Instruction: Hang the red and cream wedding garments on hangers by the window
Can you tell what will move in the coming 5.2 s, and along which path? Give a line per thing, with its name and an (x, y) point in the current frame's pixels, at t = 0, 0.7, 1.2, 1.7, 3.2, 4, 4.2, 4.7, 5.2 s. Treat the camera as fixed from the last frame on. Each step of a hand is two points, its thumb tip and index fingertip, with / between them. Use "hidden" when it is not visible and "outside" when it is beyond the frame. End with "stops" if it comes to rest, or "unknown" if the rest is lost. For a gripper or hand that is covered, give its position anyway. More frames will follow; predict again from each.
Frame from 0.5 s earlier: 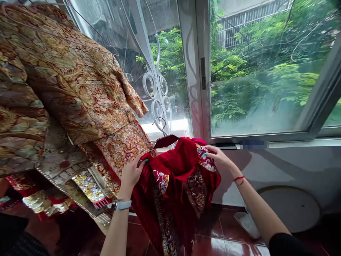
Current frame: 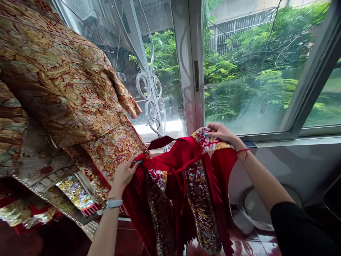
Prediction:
red embroidered drawstring skirt: (182, 192) (174, 199) (170, 199) (181, 194) (171, 192) (167, 203) (166, 201) (169, 209) (177, 208)
left hand: (138, 162)/(139, 158) (132, 167)/(131, 165) (132, 166)/(130, 163) (140, 160)/(140, 158) unknown
right hand: (204, 138)/(206, 135) (194, 149)/(191, 146) (188, 145)/(187, 147) (181, 138)/(183, 143) (167, 186)/(167, 197) (183, 210)/(182, 217) (174, 174)/(175, 184) (159, 182)/(162, 197) (157, 166)/(158, 168)

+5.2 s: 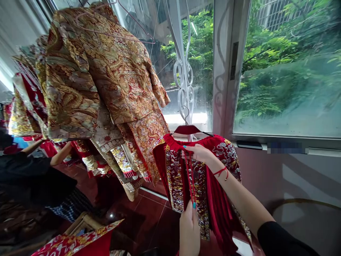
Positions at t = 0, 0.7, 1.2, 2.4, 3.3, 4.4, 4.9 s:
red embroidered drawstring skirt: (198, 185) (191, 183) (188, 183) (188, 174) (184, 172) (198, 179) (196, 177)
left hand: (197, 204)/(199, 203) (205, 211)/(209, 215) (206, 210)/(210, 213) (195, 174)/(193, 172) (205, 197)/(208, 196) (194, 175)/(201, 178) (192, 149)/(189, 157)
right hand: (183, 147)/(184, 149) (185, 156)/(184, 163) (201, 169)/(198, 173) (200, 170)/(198, 172) (181, 166)/(185, 170) (191, 161)/(193, 168) (201, 167)/(197, 169)

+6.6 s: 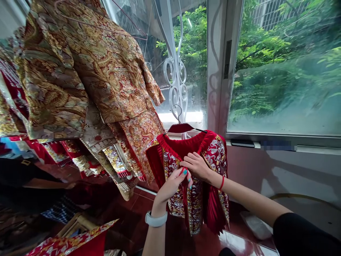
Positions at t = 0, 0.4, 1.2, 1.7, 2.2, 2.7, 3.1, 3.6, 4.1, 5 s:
red embroidered drawstring skirt: (191, 181) (188, 182) (189, 182) (186, 176) (184, 176) (184, 175) (182, 170) (181, 166) (182, 174) (184, 171)
left hand: (189, 169)/(190, 181) (183, 171)/(184, 167) (183, 150)/(178, 155) (134, 210)/(130, 213) unknown
right hand: (183, 165)/(181, 165) (191, 162)/(184, 167) (197, 155)/(192, 157) (199, 155)/(198, 155) (205, 150)/(207, 154) (205, 158)/(206, 157) (194, 155)/(195, 156) (197, 143)/(197, 139) (193, 155)/(192, 160) (194, 152)/(194, 156)

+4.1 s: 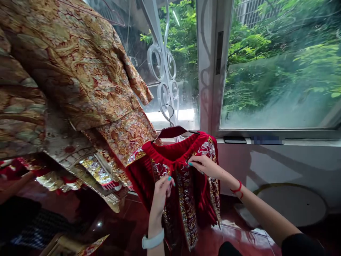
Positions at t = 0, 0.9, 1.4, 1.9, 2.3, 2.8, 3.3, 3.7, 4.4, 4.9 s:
left hand: (169, 175)/(169, 183) (164, 171)/(163, 174) (168, 171)/(168, 169) (179, 163)/(179, 155) (175, 163)/(175, 159) (165, 166)/(166, 169) (170, 171)/(170, 169) (171, 170)/(168, 175) (164, 168)/(163, 175) (149, 156)/(140, 145)
right hand: (190, 163)/(189, 168) (191, 158)/(190, 162) (196, 163)/(190, 166) (175, 160)/(175, 163) (174, 161)/(172, 165) (187, 153)/(184, 159) (187, 154)/(189, 159) (194, 160)/(197, 166) (195, 159)/(196, 163) (202, 141)/(203, 129)

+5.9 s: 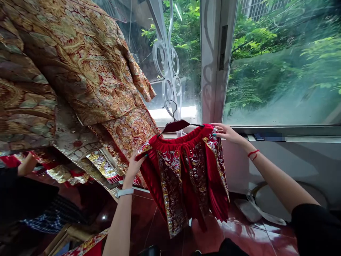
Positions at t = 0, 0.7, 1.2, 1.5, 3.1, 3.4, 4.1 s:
red embroidered drawstring skirt: (184, 178) (177, 177) (184, 172) (188, 176) (194, 175) stops
red embroidered jacket: (91, 246) (91, 246) (91, 246) (91, 246) outside hidden outside
left hand: (146, 152)/(145, 149) (136, 159)/(134, 148) unknown

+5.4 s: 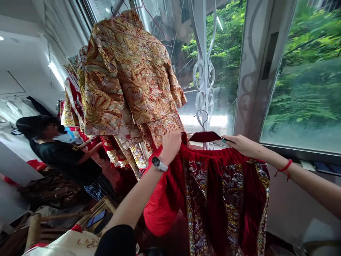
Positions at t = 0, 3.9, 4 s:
red embroidered jacket: (163, 196) (185, 176) (185, 175)
left hand: (178, 135)/(179, 137) (185, 146)/(186, 144) (185, 146)/(187, 145)
right hand: (225, 141)/(218, 139) (261, 157)/(254, 148) (265, 153)/(256, 146)

